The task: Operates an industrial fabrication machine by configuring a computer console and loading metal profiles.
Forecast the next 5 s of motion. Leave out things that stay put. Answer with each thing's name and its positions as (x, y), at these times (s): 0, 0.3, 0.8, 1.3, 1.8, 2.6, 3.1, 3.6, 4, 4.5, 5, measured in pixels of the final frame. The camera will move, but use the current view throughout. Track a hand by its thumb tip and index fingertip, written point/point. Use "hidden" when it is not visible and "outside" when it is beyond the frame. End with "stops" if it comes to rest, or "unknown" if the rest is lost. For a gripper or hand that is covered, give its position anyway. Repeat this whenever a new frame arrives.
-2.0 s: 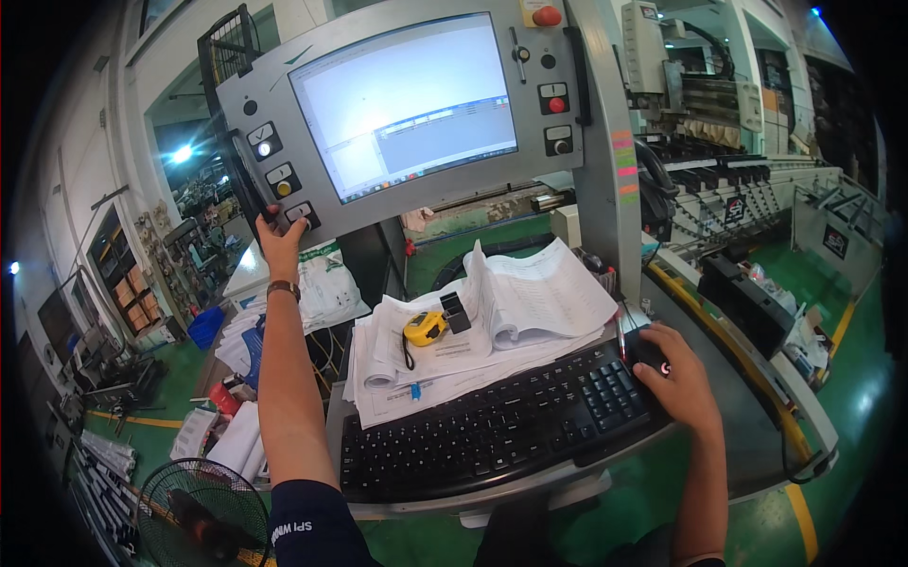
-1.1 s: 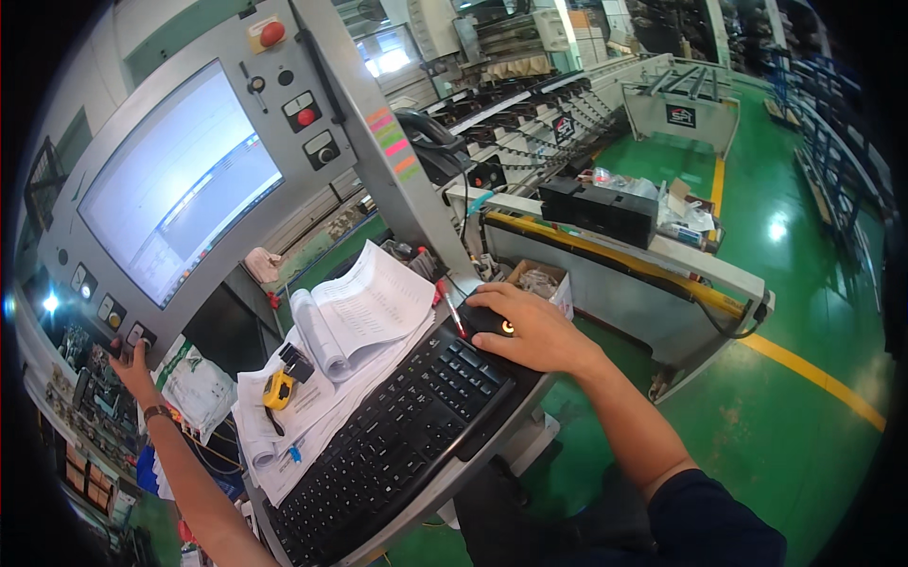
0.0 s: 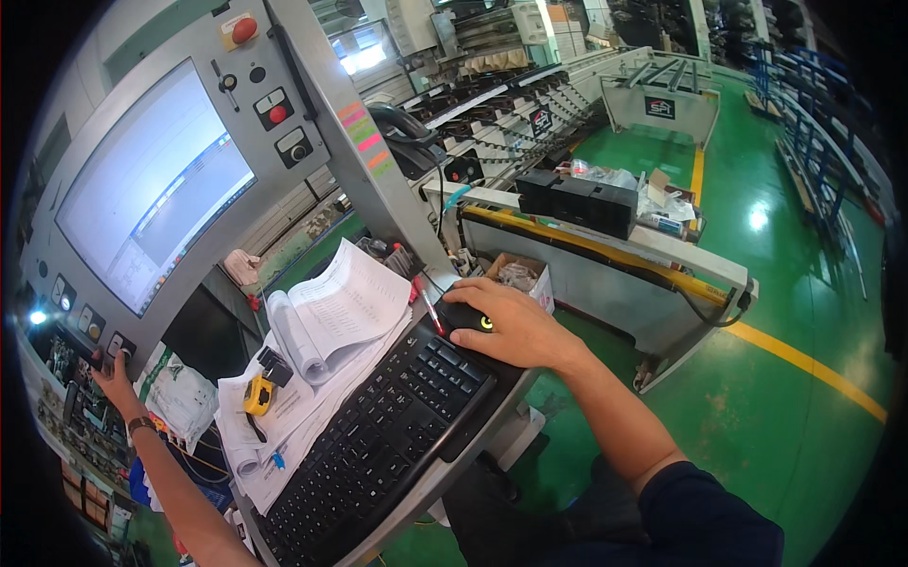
left hand: (112, 351)/(97, 351) (114, 352)/(98, 348) (113, 352)/(98, 348) (114, 351)/(96, 348) (113, 352)/(98, 351) (114, 352)/(98, 350) (113, 355)/(98, 356) (166, 480)/(138, 427) (621, 446)/(620, 417) (708, 444)/(706, 430) (826, 402)/(821, 392)
right hand: (461, 337)/(455, 298) (461, 337)/(456, 299) (461, 337)/(456, 299) (461, 338)/(456, 299) (460, 337)/(455, 299) (460, 336)/(456, 298) (464, 332)/(460, 296) (564, 355)/(567, 341) (622, 417)/(626, 411) (684, 547)/(681, 549) (739, 552)/(731, 554)

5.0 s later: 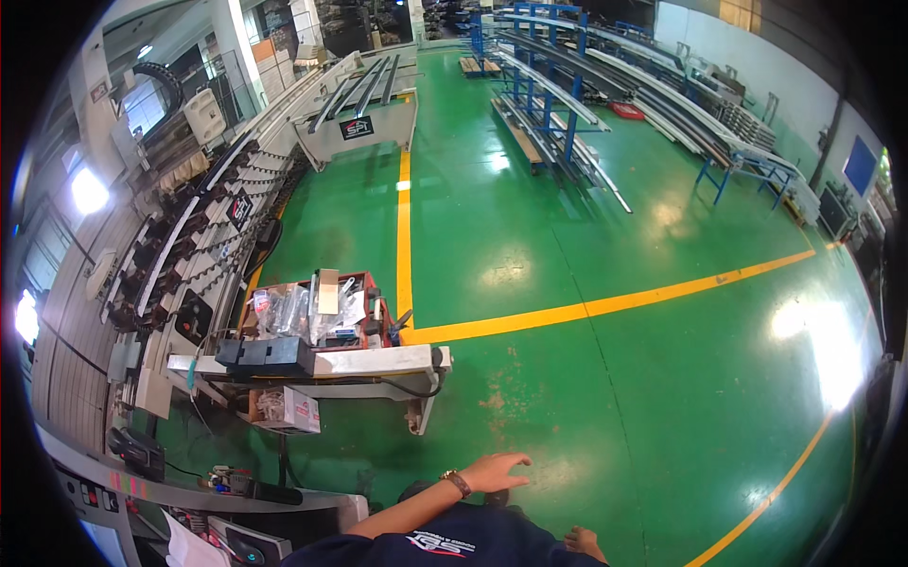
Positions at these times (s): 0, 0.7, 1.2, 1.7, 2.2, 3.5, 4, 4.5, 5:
left hand: (522, 481)/(522, 464) (534, 326)/(531, 317) (498, 265)/(491, 268) (447, 286)/(447, 295) (361, 233)/(366, 239) (265, 243)/(268, 246) (229, 256)/(232, 258) (209, 249)/(212, 254) (165, 244)/(166, 250)
right hand: (570, 525)/(567, 526) (590, 404)/(592, 402) (588, 296)/(588, 298) (517, 193)/(518, 198) (464, 212)/(463, 216) (264, 191)/(265, 194) (192, 203)/(193, 206) (134, 231)/(134, 230) (130, 234)/(133, 232)

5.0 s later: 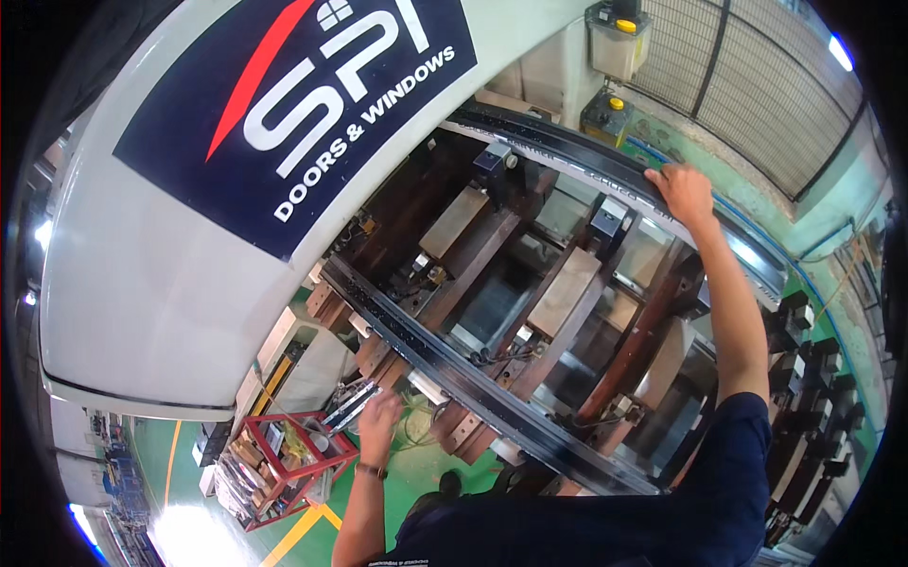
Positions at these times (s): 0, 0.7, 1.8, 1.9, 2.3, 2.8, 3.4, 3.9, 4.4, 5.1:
dark metal profile with white film (first): (607, 170) (570, 322) (483, 412) (503, 422) (459, 418) stops
dark metal profile with white film (second): (715, 562) (715, 562) (715, 562) (715, 562) (715, 562) outside outside outside (806, 535) (672, 232)
left hand: (395, 402)/(396, 393) (507, 353)/(516, 324) (384, 379)/(396, 371) (397, 398)/(401, 380) (582, 565)/(610, 543) outside/(664, 554) outside outside outside/(667, 557) (385, 403)/(380, 387)
right hand: (652, 177)/(673, 186) (701, 444)/(717, 464) (525, 471)/(535, 476) (544, 501)/(554, 503) outside outside outside/(705, 563) outside outside (715, 252)/(732, 259)

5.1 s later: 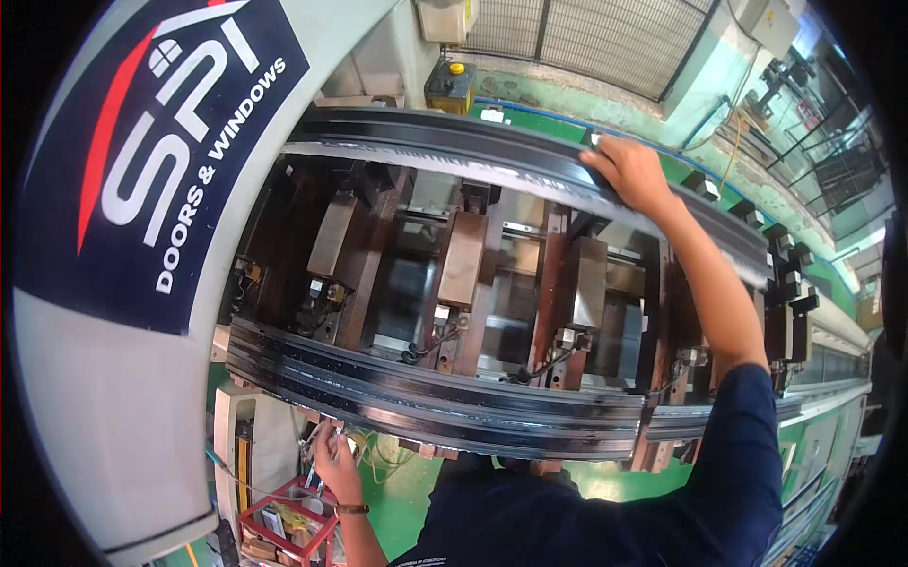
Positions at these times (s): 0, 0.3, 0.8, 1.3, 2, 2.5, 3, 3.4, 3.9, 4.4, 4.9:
dark metal profile with white film (second): (539, 162) (500, 126) (484, 135) (476, 146) (461, 143) (463, 139) (447, 127) stops
left hand: (342, 442)/(330, 428) (346, 485)/(335, 478) (380, 518)/(371, 516) (378, 518)/(374, 518) (387, 534)/(384, 531) (381, 517)/(386, 514) (379, 485)/(387, 486) (411, 476)/(413, 474) (489, 499)/(479, 493) (475, 558)/(466, 553) outside
right hand: (589, 161)/(608, 162) (502, 111)/(523, 110) (493, 115)/(511, 115) (491, 128)/(510, 121) (464, 125)/(479, 116) (446, 120)/(457, 108) (444, 156)/(454, 125) (766, 414)/(771, 410) (654, 452)/(638, 445) (634, 435)/(630, 439) (527, 490)/(532, 490)

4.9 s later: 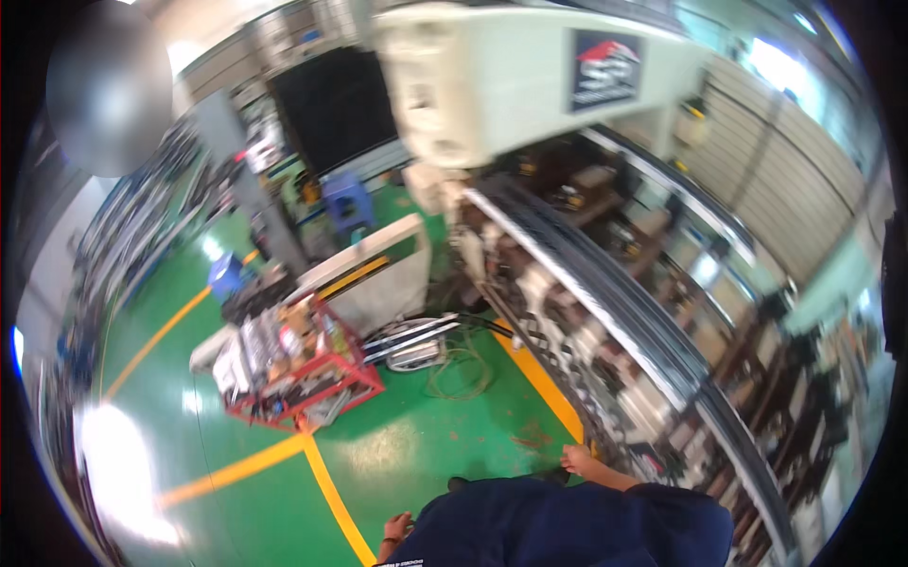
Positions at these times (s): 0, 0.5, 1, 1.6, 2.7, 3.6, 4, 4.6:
left hand: (410, 510)/(408, 511) (360, 559)/(366, 560) (332, 539)/(344, 541) (272, 534)/(281, 539) (169, 433)/(173, 437) (161, 293)/(163, 294) (181, 240)/(186, 240) (215, 150)/(217, 144)
right hand: (561, 446)/(561, 452) (432, 417)/(437, 420) (307, 414)/(314, 415) (222, 434)/(226, 436) (180, 354)/(182, 356) (195, 315)/(198, 319) (211, 267)/(214, 269) (210, 229)/(217, 230)

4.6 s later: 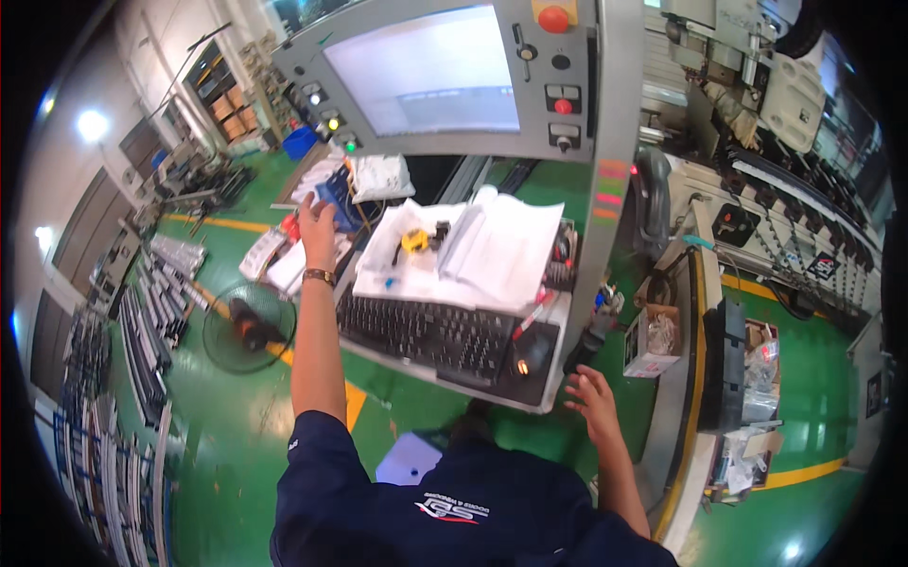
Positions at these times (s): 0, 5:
left hand: (330, 205)/(314, 194) (341, 107)/(337, 97)
right hand: (584, 379)/(580, 370) (520, 343)/(547, 337)

